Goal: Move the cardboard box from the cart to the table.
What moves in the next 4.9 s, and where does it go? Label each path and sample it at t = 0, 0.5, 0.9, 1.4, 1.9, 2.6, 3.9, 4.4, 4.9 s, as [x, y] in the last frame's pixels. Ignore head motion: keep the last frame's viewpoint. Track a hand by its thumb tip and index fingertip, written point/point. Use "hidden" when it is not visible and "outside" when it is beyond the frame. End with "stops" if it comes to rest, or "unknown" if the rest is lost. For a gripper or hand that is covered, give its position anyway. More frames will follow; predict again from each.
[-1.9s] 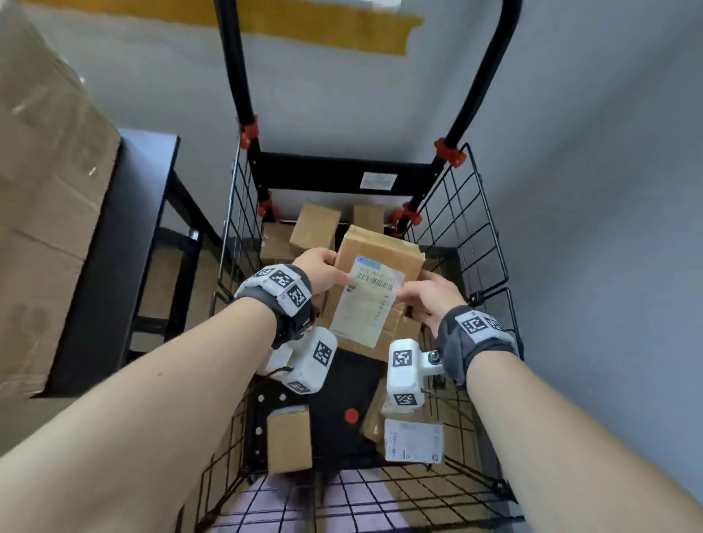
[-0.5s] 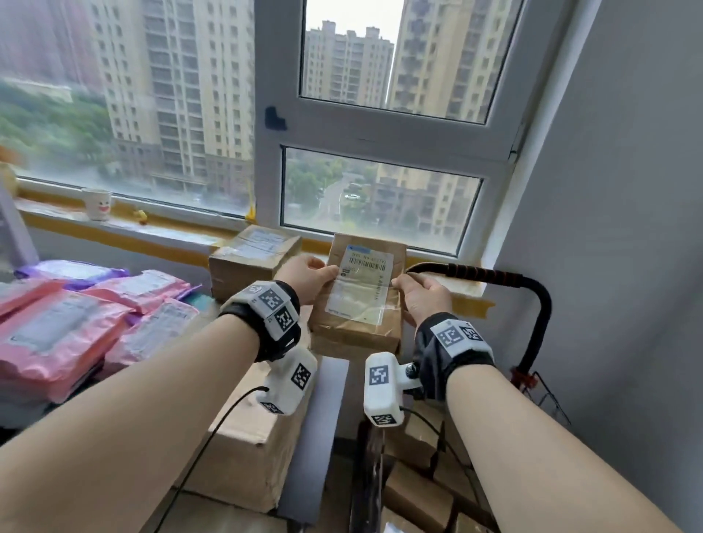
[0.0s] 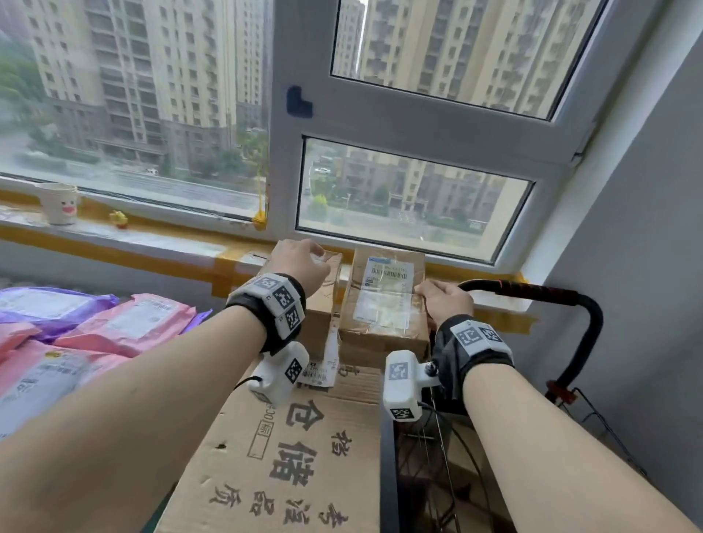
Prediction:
cardboard box with yellowish taped label: [384, 304] [373, 310] [374, 311] [375, 311] [362, 308] stops
wide cardboard box with white label: [313, 295] [304, 289] [305, 291] [309, 294] [303, 309] stops
left hand: [323, 260]/[319, 249] [291, 283]/[278, 257] [290, 283]/[282, 266] [310, 268]/[295, 244] [435, 306]/[435, 284] [658, 498]/[638, 458] [488, 529]/[475, 516] outside outside
right hand: [413, 287]/[414, 286] [394, 294]/[394, 299] [394, 296]/[391, 295] [400, 280]/[406, 266] [461, 313]/[451, 298] outside/[687, 494] outside outside outside

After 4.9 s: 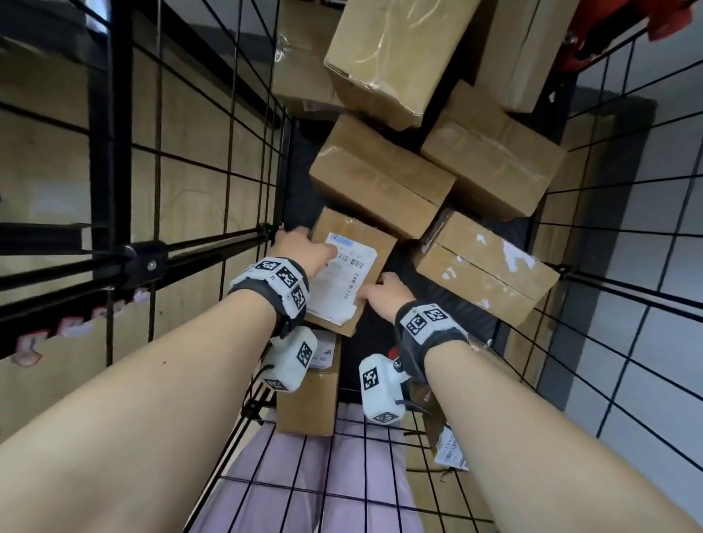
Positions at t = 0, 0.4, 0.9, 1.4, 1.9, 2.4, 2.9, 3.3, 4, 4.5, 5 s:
cardboard box with blue-marked white label: [344, 271] [348, 275] [376, 285] [463, 328] hidden hidden hidden hidden hidden hidden hidden
left hand: [333, 249]/[305, 226] [335, 255]/[299, 240] [371, 249]/[335, 231] [477, 298]/[389, 208] unknown
right hand: [356, 291]/[367, 284] [367, 279]/[366, 270] [399, 307]/[398, 282] [531, 412]/[543, 351] unknown

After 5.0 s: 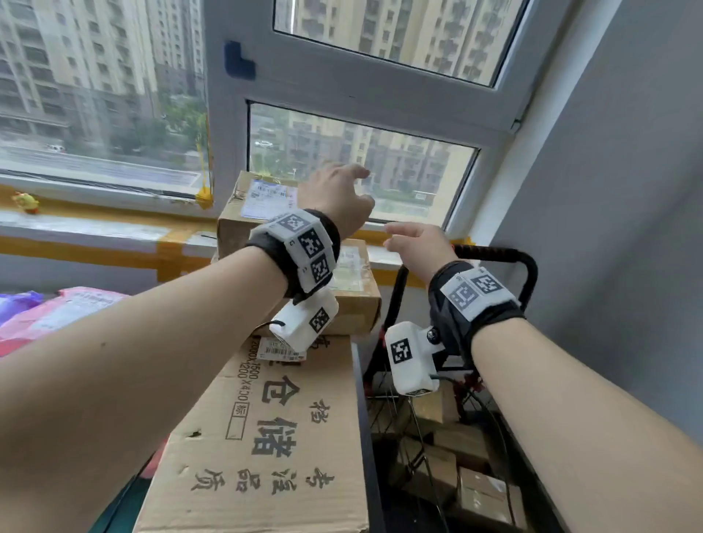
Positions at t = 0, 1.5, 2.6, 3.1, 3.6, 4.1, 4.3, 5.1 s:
cardboard box with torn label scraps: [489, 500] [489, 500] [494, 489] [486, 498] [482, 477] [486, 453] [495, 437] [564, 424]
left hand: [368, 194]/[371, 167] [510, 433]/[497, 419] [473, 463]/[462, 460] [471, 472]/[454, 473] [462, 457]/[436, 470] [459, 431]/[437, 451] [474, 412]/[443, 437] [576, 399]/[516, 398]
right hand: [389, 242]/[383, 227] [555, 437]/[536, 421] [517, 486]/[511, 483] [493, 478]/[502, 498] [498, 448]/[500, 465] [514, 436]/[522, 452] [528, 427]/[531, 442] [636, 418]/[618, 438]

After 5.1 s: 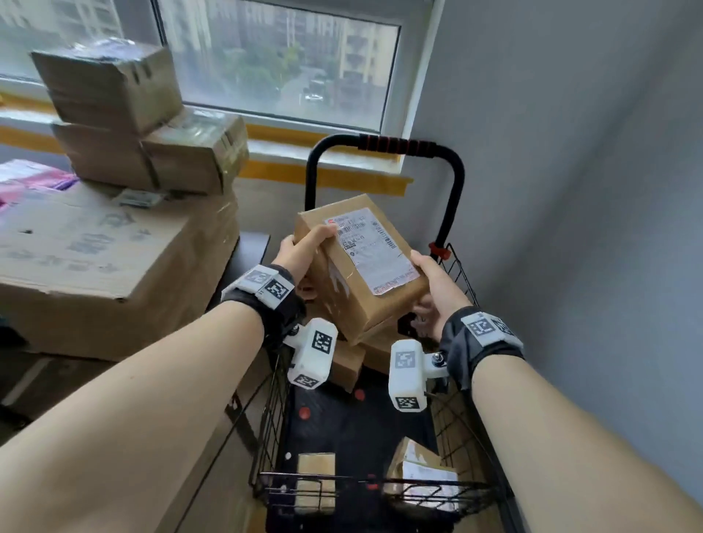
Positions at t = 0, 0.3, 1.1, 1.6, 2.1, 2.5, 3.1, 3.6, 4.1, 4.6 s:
cardboard box with torn label scraps: [360, 266] [292, 208] [162, 43] [189, 82] [201, 97] [197, 96] [190, 89] [190, 89] [190, 89] hidden
left hand: [337, 223]/[318, 240] [243, 139]/[249, 174] outside/[113, 7] [99, 32]/[109, 32] [110, 51]/[107, 62] [108, 26]/[108, 13] [192, 48]/[211, 31] [295, 120]/[310, 103] [386, 241]/[389, 231] [360, 294]/[358, 290]
right hand: [404, 249]/[397, 274] [323, 205]/[315, 224] [153, 2]/[173, 50] [166, 42]/[204, 87] [175, 61]/[211, 97] [186, 41]/[210, 37] [224, 58]/[236, 44] [322, 141]/[333, 126] [424, 254]/[423, 239] [403, 311]/[399, 305]

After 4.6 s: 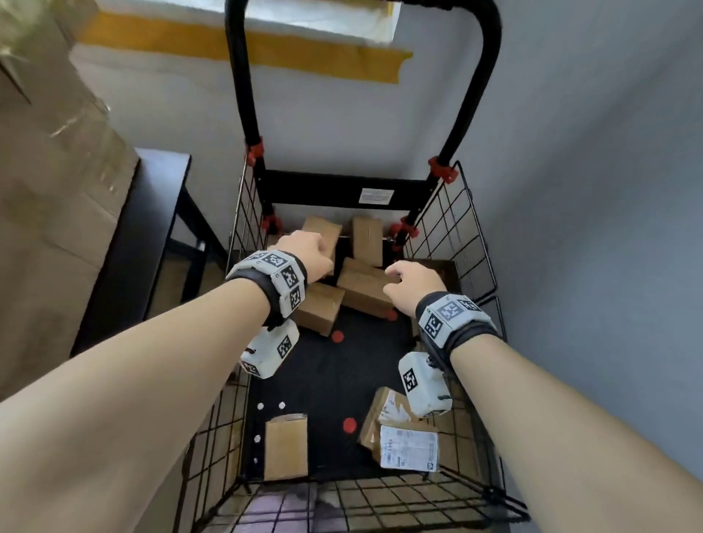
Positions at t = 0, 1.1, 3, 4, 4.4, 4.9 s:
cardboard box with logo shipping label: [319, 308] [307, 301] [344, 252] [385, 421] hidden hidden
left hand: [326, 261]/[325, 250] [287, 296]/[276, 301] [323, 253]/[328, 260] [358, 430]/[342, 251] unknown
right hand: [388, 283]/[384, 268] [330, 300]/[332, 298] [370, 258]/[372, 280] [436, 409]/[427, 212] outside/[43, 277] outside

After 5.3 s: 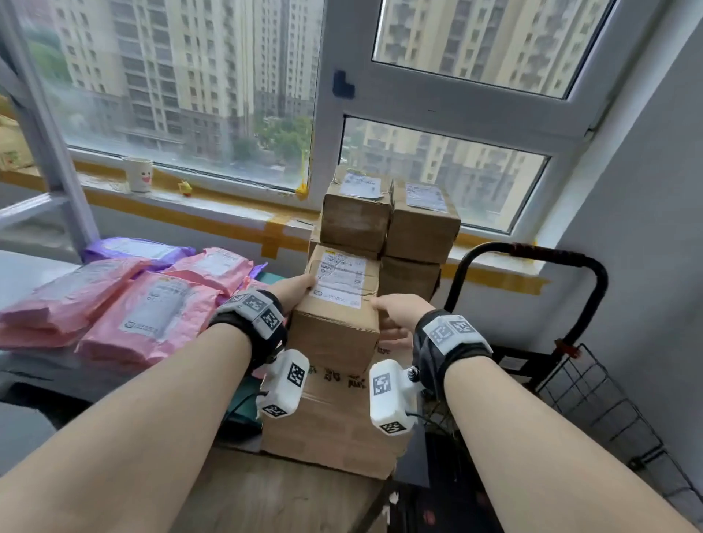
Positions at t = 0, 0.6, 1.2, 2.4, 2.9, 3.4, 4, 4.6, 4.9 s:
cardboard box with logo shipping label: [338, 306] [328, 302] [324, 276] hidden hidden hidden hidden hidden hidden
taped cardboard box with wrinkled label: [506, 454] [506, 454] [506, 454] [506, 454] [506, 454] [506, 454] [501, 451] [489, 465] [495, 466]
left hand: [315, 281]/[311, 292] [312, 277]/[301, 285] [436, 246]/[439, 227] [604, 411]/[588, 399] [550, 402]/[540, 399] [518, 411]/[508, 406] [494, 437]/[467, 435] [500, 449]/[461, 433] [498, 446]/[461, 437]
right hand: [369, 303]/[367, 310] [360, 305]/[356, 301] [469, 288]/[455, 277] [682, 433]/[656, 417] [607, 426]/[592, 420] [555, 423]/[541, 419] [531, 457]/[519, 449] [520, 471]/[510, 472] [532, 474]/[525, 477]

